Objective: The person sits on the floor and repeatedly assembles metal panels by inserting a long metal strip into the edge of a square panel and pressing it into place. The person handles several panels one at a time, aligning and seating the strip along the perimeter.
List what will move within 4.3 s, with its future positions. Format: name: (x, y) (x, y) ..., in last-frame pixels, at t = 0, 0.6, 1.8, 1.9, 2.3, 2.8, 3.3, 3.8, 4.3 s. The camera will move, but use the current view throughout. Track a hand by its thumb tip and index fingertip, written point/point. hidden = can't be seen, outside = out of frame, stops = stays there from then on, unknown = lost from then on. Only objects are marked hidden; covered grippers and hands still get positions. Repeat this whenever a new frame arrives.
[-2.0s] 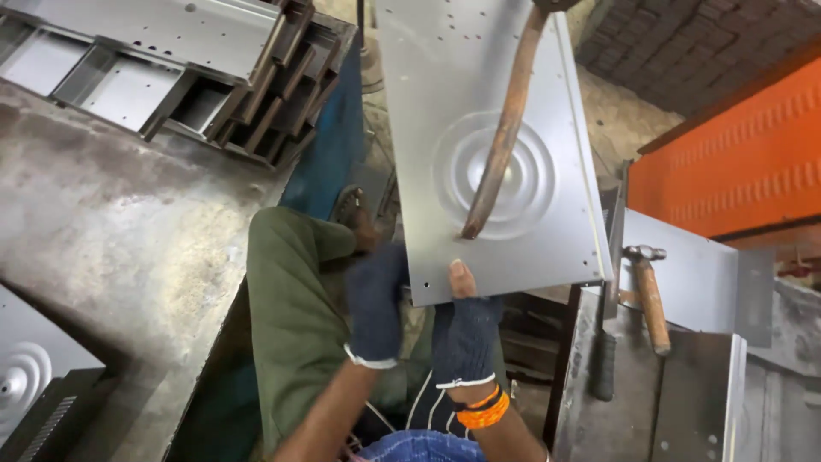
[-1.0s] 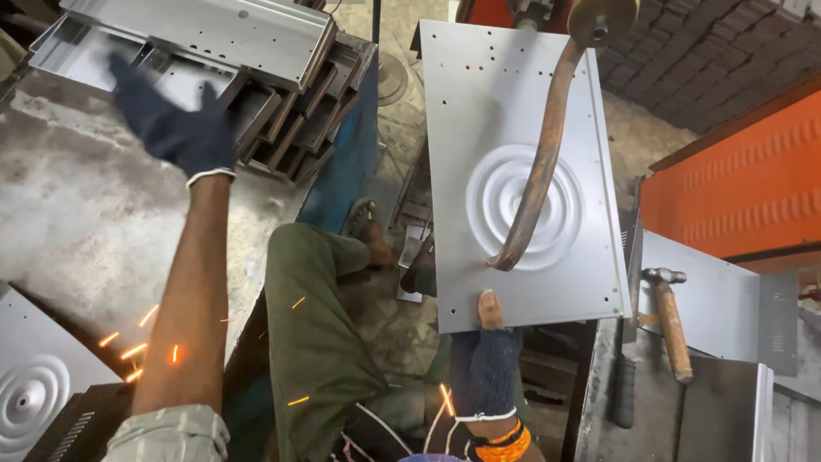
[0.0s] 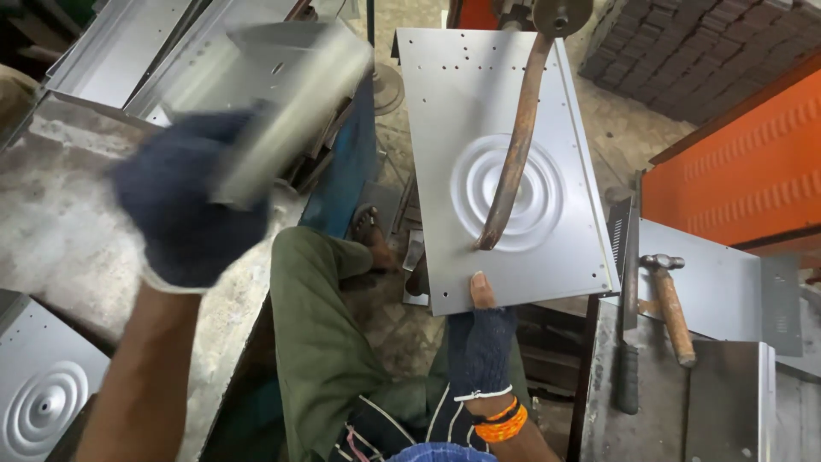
embossed metal panel with circular rings: (503, 171) (505, 163) (492, 165) (488, 161) (488, 163) (484, 165) (482, 161) (488, 157) (487, 153)
long perforated metal side strip: (269, 109) (323, 329) (392, 187) (392, 181) (394, 177) (387, 191) (382, 185) (392, 171) (397, 162)
left hand: (268, 145)/(254, 154) (268, 194)/(295, 209) (368, 154)/(405, 161) (367, 152)/(408, 154) (370, 150)/(409, 147) (367, 167)/(400, 173) (366, 164)/(395, 165) (365, 154)/(405, 160) (414, 209)/(396, 178)

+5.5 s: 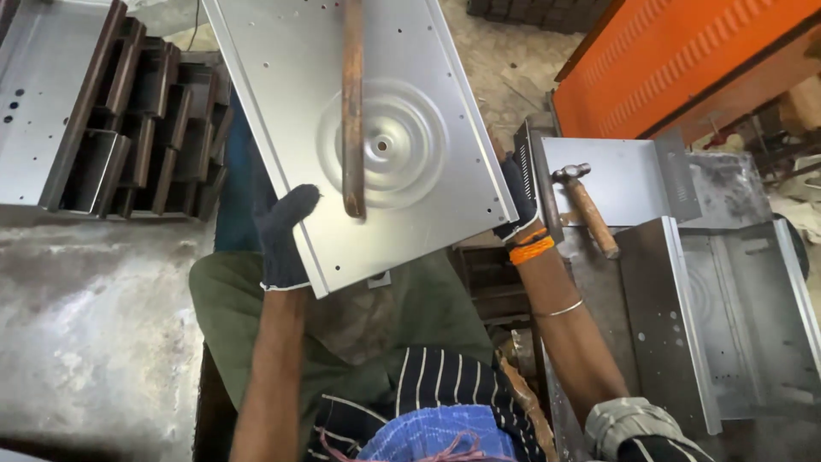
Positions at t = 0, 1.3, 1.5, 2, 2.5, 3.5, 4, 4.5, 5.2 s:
embossed metal panel with circular rings: (366, 122) (403, 116) (369, 153) (346, 167) (352, 167) (477, 148) (478, 140) (488, 135) (436, 142)
long perforated metal side strip: (263, 148) (302, 167) (280, 218) (289, 251) (311, 264) (466, 252) (478, 247) (489, 245) (442, 251)
left hand: (308, 195)/(307, 170) (343, 195)/(308, 136) (353, 255)/(311, 210) (379, 267)/(321, 255) (255, 245)/(211, 225) (328, 192)/(314, 171) (329, 204)/(321, 179) (413, 262)/(328, 183) (353, 267)/(270, 199)
right hand: (552, 169)/(522, 159) (541, 103)/(509, 117) (543, 112)/(512, 126) (458, 223)/(453, 204) (470, 225)/(466, 206) (601, 177)/(583, 164) (609, 170)/(597, 163) (620, 150)/(606, 138) (574, 143)/(560, 142)

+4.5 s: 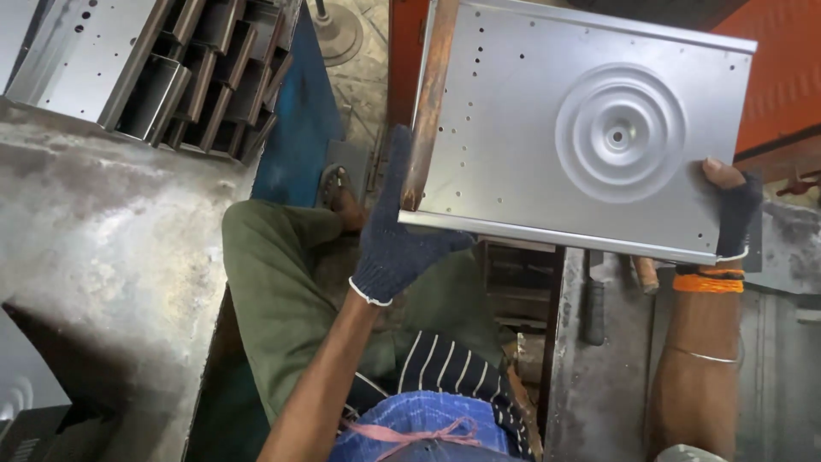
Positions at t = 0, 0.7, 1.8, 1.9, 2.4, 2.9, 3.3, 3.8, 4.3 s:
embossed metal panel with circular rings: (577, 126) (521, 122) (416, 109) (426, 112) (375, 109) (488, 133) (491, 169) (504, 199) (511, 204)
long perforated metal side strip: (558, 239) (506, 235) (416, 220) (419, 222) (369, 220) (479, 235) (398, 212) (412, 212) (417, 218)
left hand: (473, 240)/(406, 142) (412, 231)/(349, 145) (317, 227)/(262, 136) (310, 223)/(256, 141) (256, 174)/(231, 110) (372, 192)/(392, 165) (396, 154)/(387, 157) (415, 132)/(416, 146) (427, 152)/(429, 146)
right hand: (711, 170)/(696, 156) (661, 154)/(646, 149) (555, 135)/(544, 110) (555, 132)/(543, 106) (500, 136)/(505, 98) (630, 171)/(606, 159) (586, 184)/(624, 154) (483, 143)/(513, 172) (488, 148)/(509, 181)

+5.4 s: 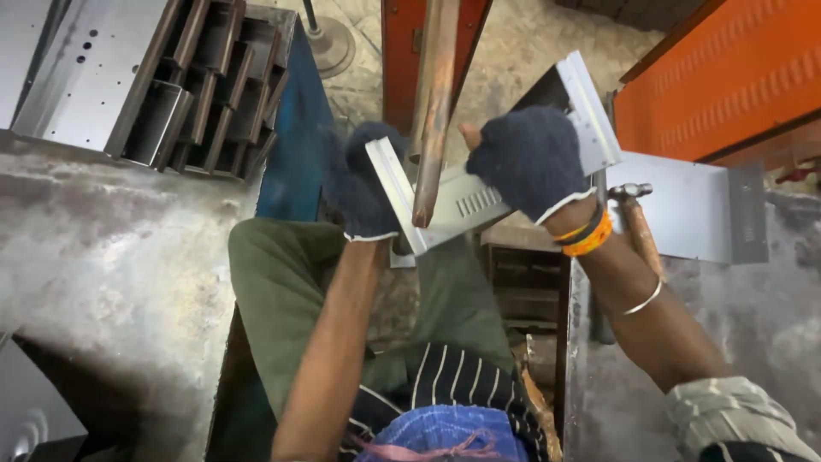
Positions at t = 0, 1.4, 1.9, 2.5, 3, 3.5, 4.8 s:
embossed metal panel with circular rings: (488, 186) (305, 181) (310, 154) (322, 138) (347, 136) (343, 132) (801, 322)
long perforated metal side strip: (395, 195) (229, 116) (234, 88) (250, 60) (275, 60) (278, 52) (774, 352)
left hand: (320, 135)/(376, 133) (400, 163)/(362, 181) (397, 142)/(379, 151) (409, 137)/(389, 142) (432, 109)/(406, 124) (431, 124)/(408, 133) (754, 358)/(744, 346)
right hand: (460, 133)/(494, 154) (440, 146)/(432, 167) (448, 123)/(449, 153) (468, 116)/(461, 142) (483, 106)/(470, 132) (482, 126)/(469, 143) outside

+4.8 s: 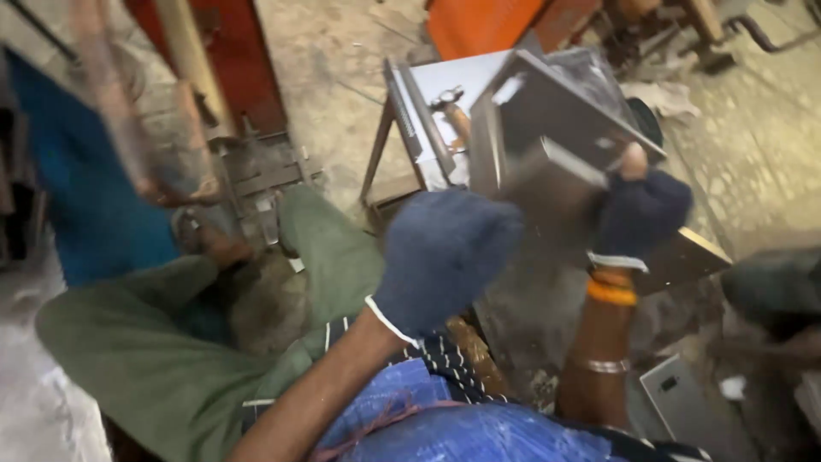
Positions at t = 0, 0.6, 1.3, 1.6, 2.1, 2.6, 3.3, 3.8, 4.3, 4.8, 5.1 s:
embossed metal panel with circular rings: (584, 173) (613, 209) (634, 202) (634, 202) (624, 193) (514, 196) stops
long perforated metal side strip: (552, 218) (593, 218) (601, 211) (601, 211) (571, 214) (528, 195) stops
embossed metal panel with circular rings: outside outside outside outside outside outside outside outside outside outside (276, 321)
long metal file with black handle: (427, 122) (427, 122) (465, 147) (472, 133) (484, 137) (442, 129) (270, 185) stops
left hand: (519, 238)/(511, 231) (480, 221)/(472, 221) (451, 237)/(448, 236) (439, 233)/(437, 231) (444, 231)/(443, 232) (414, 221)/(416, 222) (79, 348)/(81, 339) outside outside outside outside
right hand: (633, 147)/(626, 196) (567, 173)/(593, 195) (430, 150)/(437, 147) (487, 157)/(507, 145) (545, 176)/(564, 173) (472, 204)/(483, 197) (133, 353)/(121, 344) outside outside (101, 392)/(83, 387) (181, 295)/(161, 292)

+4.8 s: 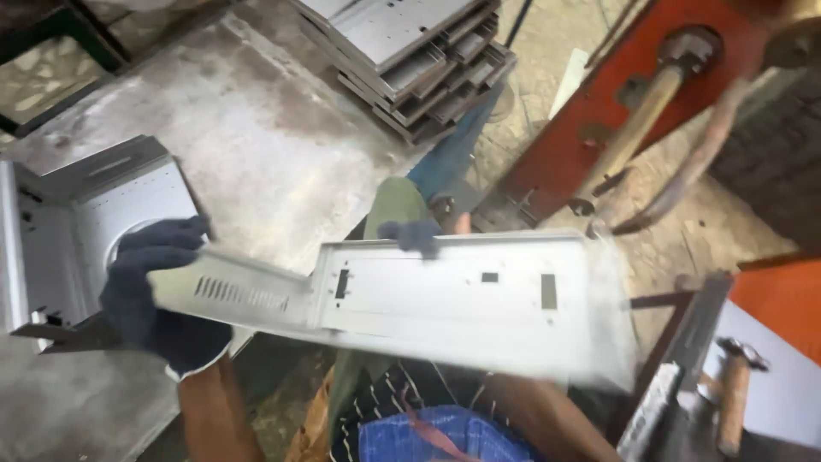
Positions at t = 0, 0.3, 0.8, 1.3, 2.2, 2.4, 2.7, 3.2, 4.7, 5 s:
embossed metal panel with circular rings: (398, 302) (633, 383) (698, 234) (665, 151) (684, 171) (675, 177) (674, 172) (661, 180) (656, 166) (638, 166)
long perforated metal side strip: (398, 26) (398, 26) (398, 26) (398, 26) (484, 45) (447, 108) (437, 183) (443, 116) (496, 159) (507, 153)
left hand: (155, 271)/(197, 255) (508, 271)/(502, 244) (551, 243)/(546, 254) (550, 264)/(551, 259) (464, 78)/(443, 74) (425, 125)/(441, 133) (410, 147)/(432, 154) (429, 125)/(452, 126) (479, 152)/(508, 163) (515, 196)/(507, 163)
right hand: (386, 245)/(377, 229) (481, 256)/(465, 237) (667, 322)/(615, 283) (572, 271)/(560, 253) (566, 278)/(552, 270) (571, 274)/(566, 262) (578, 277)/(577, 262) (575, 285)/(575, 272) (560, 278)/(579, 260) (542, 294)/(556, 265)

